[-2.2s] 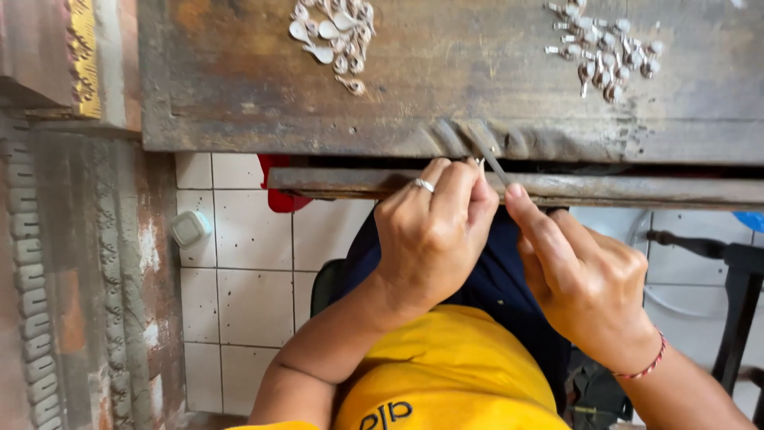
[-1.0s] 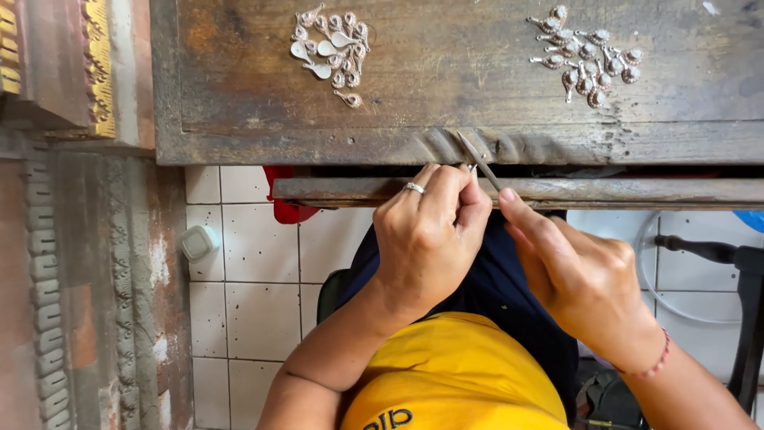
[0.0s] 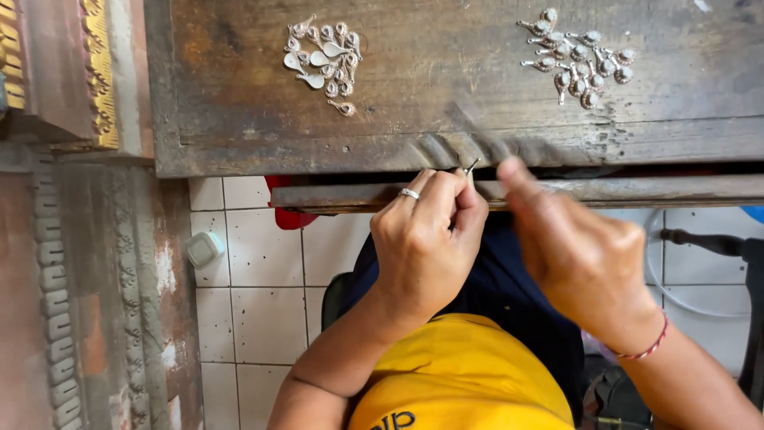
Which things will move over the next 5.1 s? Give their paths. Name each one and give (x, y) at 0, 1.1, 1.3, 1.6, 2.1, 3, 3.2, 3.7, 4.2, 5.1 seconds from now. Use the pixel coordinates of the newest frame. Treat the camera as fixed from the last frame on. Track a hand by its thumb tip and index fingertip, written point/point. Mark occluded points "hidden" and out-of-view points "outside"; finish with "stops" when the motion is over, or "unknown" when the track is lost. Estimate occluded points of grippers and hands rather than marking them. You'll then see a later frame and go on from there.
small metal file with wooden handle: (506, 167) (520, 216) (501, 195) (512, 215) (506, 170) (543, 159) (522, 192) (490, 202) (496, 211) (496, 197)
small silver teardrop jewelry piece: (468, 171) (473, 175) (472, 175) (472, 178) (471, 173) (488, 191) (471, 178) (476, 174) stops
left hand: (456, 177)/(460, 203) (465, 181)/(462, 210) (464, 181)/(463, 210) (458, 186)/(460, 217) (456, 181)/(465, 203) (490, 205)/(485, 216) (469, 188)/(464, 199) (461, 181)/(467, 204) (461, 179)/(465, 206) (467, 177)/(460, 208)
right hand: (520, 197)/(510, 165) (534, 249)/(522, 223) (518, 225)/(500, 197) (531, 251)/(512, 220) (516, 207)/(510, 171) (507, 180)/(509, 192) (506, 219)/(546, 159) (509, 237)/(495, 206) (510, 252)/(502, 214) (515, 233)/(499, 201)

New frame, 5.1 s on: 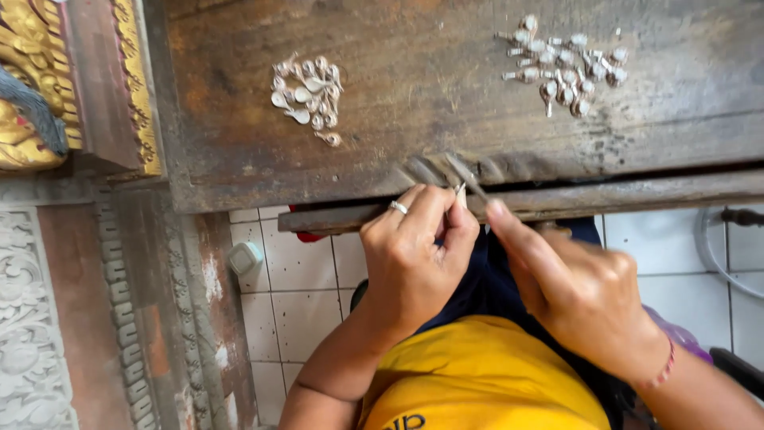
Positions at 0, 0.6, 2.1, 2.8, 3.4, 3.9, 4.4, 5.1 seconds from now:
small metal file with wooden handle: (493, 208) (518, 196) (484, 236) (512, 233) (501, 194) (506, 195) (502, 245) (497, 248)
small silver teardrop jewelry piece: (460, 191) (469, 211) (462, 192) (464, 191) (462, 211) (458, 218) (459, 192) (462, 191)
left hand: (451, 197)/(445, 228) (466, 223)/(461, 231) (453, 193)/(458, 219) (459, 195)/(452, 229) (457, 220)/(454, 235) (456, 230)/(452, 249) (459, 202)/(465, 219) (458, 198)/(464, 212)
right hand: (516, 243)/(495, 213) (491, 212)/(494, 213) (490, 251)/(476, 222) (524, 247)/(507, 218) (482, 223)/(478, 203) (479, 215)/(472, 193) (516, 256)/(498, 223) (508, 262)/(493, 231)

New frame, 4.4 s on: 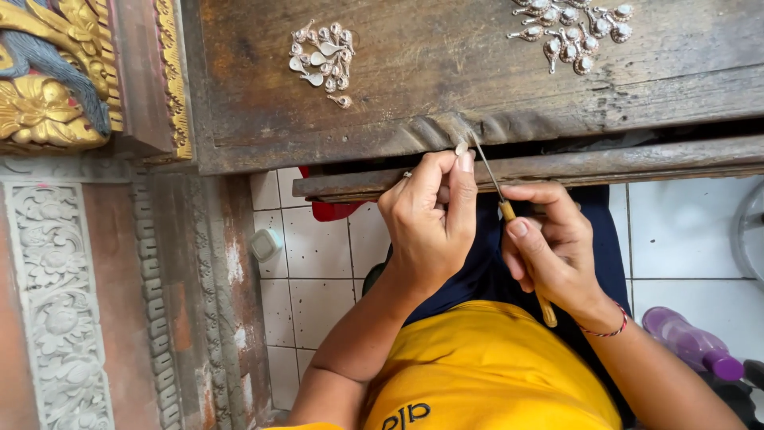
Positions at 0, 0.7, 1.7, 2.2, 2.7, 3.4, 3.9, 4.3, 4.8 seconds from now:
small metal file with wooden handle: (507, 211) (502, 214) (527, 193) (522, 185) (513, 152) (514, 164) (503, 206) (488, 190) (510, 176)
small silver teardrop jewelry piece: (462, 148) (466, 148) (463, 148) (467, 147) (466, 165) (470, 167) (468, 144) stops
left hand: (462, 157)/(468, 176) (462, 154)/(467, 170) (459, 160)/(454, 182) (455, 160)/(445, 182) (454, 174)/(443, 194) (459, 174)/(466, 172) (465, 152)/(468, 165) (460, 158)/(466, 164) (466, 152)/(461, 179)
right hand: (521, 222)/(505, 190) (513, 228)/(499, 197) (529, 208)/(516, 179) (526, 204)/(512, 172) (490, 183)/(493, 148) (486, 174)/(481, 156) (512, 220)/(507, 194) (491, 204)/(487, 173) (513, 190)/(499, 160)

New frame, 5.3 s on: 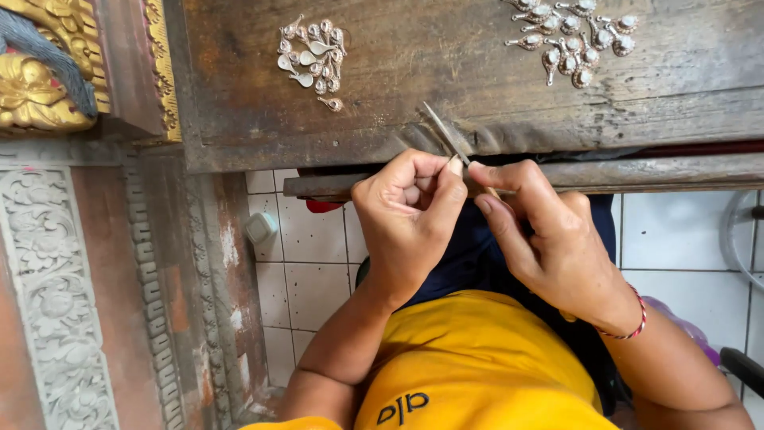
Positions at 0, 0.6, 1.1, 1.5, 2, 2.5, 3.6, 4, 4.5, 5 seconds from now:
small metal file with wooden handle: (487, 188) (539, 197) (486, 195) (481, 180) (486, 185) (479, 182) (509, 210) (494, 207) (502, 214) (512, 219)
right hand: (487, 206)/(476, 174) (543, 211)/(537, 179) (492, 209)/(479, 180) (486, 201)/(471, 169) (494, 212)/(483, 182) (487, 210)/(474, 176) (514, 221)/(509, 190) (497, 220)/(491, 192) (503, 227)/(496, 199) (515, 241)/(510, 207)

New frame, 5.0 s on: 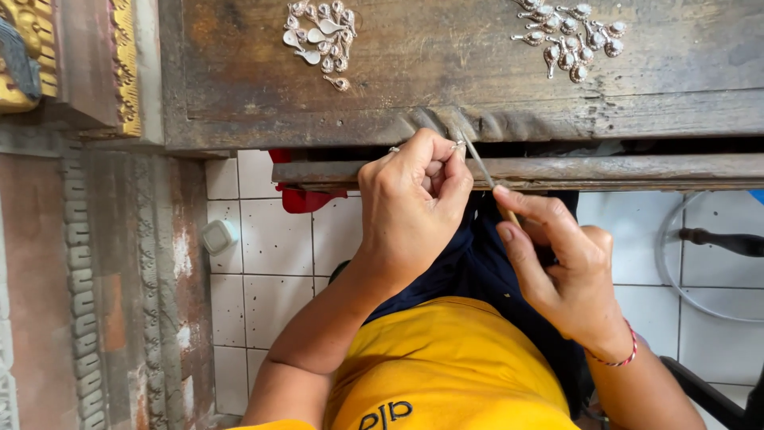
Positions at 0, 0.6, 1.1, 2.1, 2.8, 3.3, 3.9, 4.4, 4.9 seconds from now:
small metal file with wooden handle: (504, 207) (493, 201) (477, 174) (477, 195) (489, 196) (500, 218) (538, 275) (530, 272) (501, 221)
small silver teardrop jewelry piece: (458, 145) (454, 145) (452, 148) hidden (450, 200) (428, 193) (456, 241) (455, 194) (454, 149)
left hand: (454, 153)/(446, 176) (449, 156)/(445, 174) (447, 154)/(445, 166) (450, 189)/(429, 186) (449, 208)/(445, 213) (432, 197)/(421, 211) (458, 249)/(452, 257) (452, 199)/(450, 210) (452, 154)/(453, 173)
right hand: (506, 229)/(503, 194) (492, 220)/(488, 188) (479, 202)/(473, 169) (475, 220)/(462, 184) (482, 216)/(485, 176) (488, 249)/(488, 203) (533, 299)/(541, 260) (532, 293)/(533, 256) (505, 235)/(501, 202)

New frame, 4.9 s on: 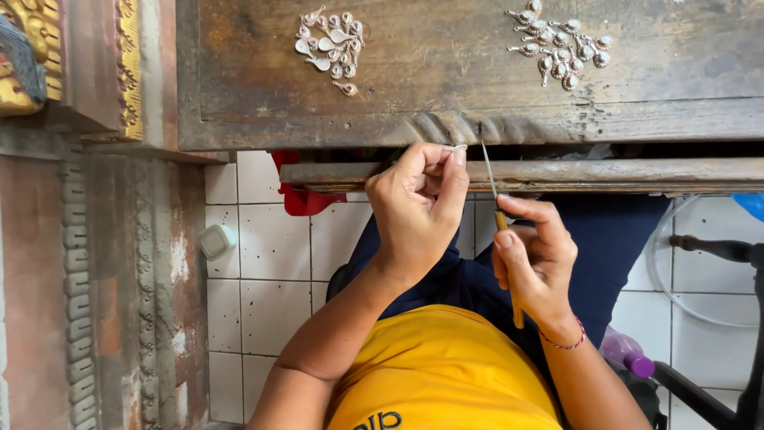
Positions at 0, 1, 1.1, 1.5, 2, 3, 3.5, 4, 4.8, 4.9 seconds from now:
small metal file with wooden handle: (500, 219) (503, 213) (495, 215) (484, 198) (493, 200) (481, 181) (491, 207) (489, 206) (536, 186) (536, 182)
small silver teardrop jewelry piece: (457, 148) (461, 146) (461, 145) (461, 144) (463, 143) (463, 144) (461, 144) (460, 142) (490, 174) (490, 174)
left hand: (455, 153)/(456, 171) (450, 155)/(455, 177) (451, 153)/(453, 175) (455, 151)/(457, 176) (458, 152)/(449, 172) (458, 153)/(447, 173) (454, 156)/(446, 173) (455, 153)/(449, 170) (469, 184)/(488, 177) (483, 196)/(487, 176)
right hand: (504, 233)/(501, 201) (508, 223)/(504, 193) (501, 227)/(494, 196) (485, 211)/(481, 182) (495, 214)/(487, 186) (485, 199)/(474, 165) (493, 223)/(481, 191) (487, 224)/(482, 188) (494, 181)/(503, 184) (497, 181)/(502, 184)

